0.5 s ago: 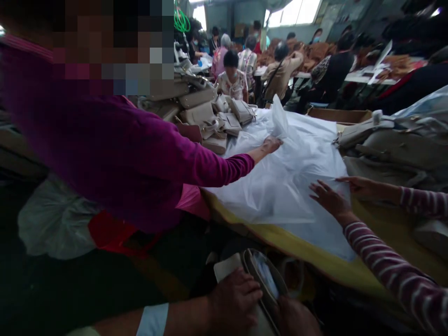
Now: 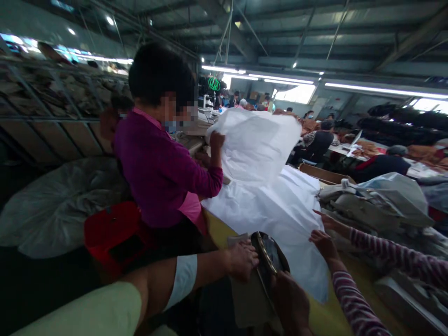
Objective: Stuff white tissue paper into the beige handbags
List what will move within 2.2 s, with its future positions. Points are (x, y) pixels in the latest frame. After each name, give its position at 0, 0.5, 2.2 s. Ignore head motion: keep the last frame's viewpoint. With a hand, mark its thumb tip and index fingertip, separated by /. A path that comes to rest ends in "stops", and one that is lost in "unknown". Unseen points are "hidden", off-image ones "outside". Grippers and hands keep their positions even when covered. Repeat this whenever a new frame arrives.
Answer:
beige handbag: (262, 280) (256, 236) (266, 226)
left hand: (250, 279)/(257, 263) (250, 231)/(253, 226) (262, 211)/(263, 207)
right hand: (279, 276)/(273, 284) (274, 232)/(268, 240) (284, 222)/(277, 218)

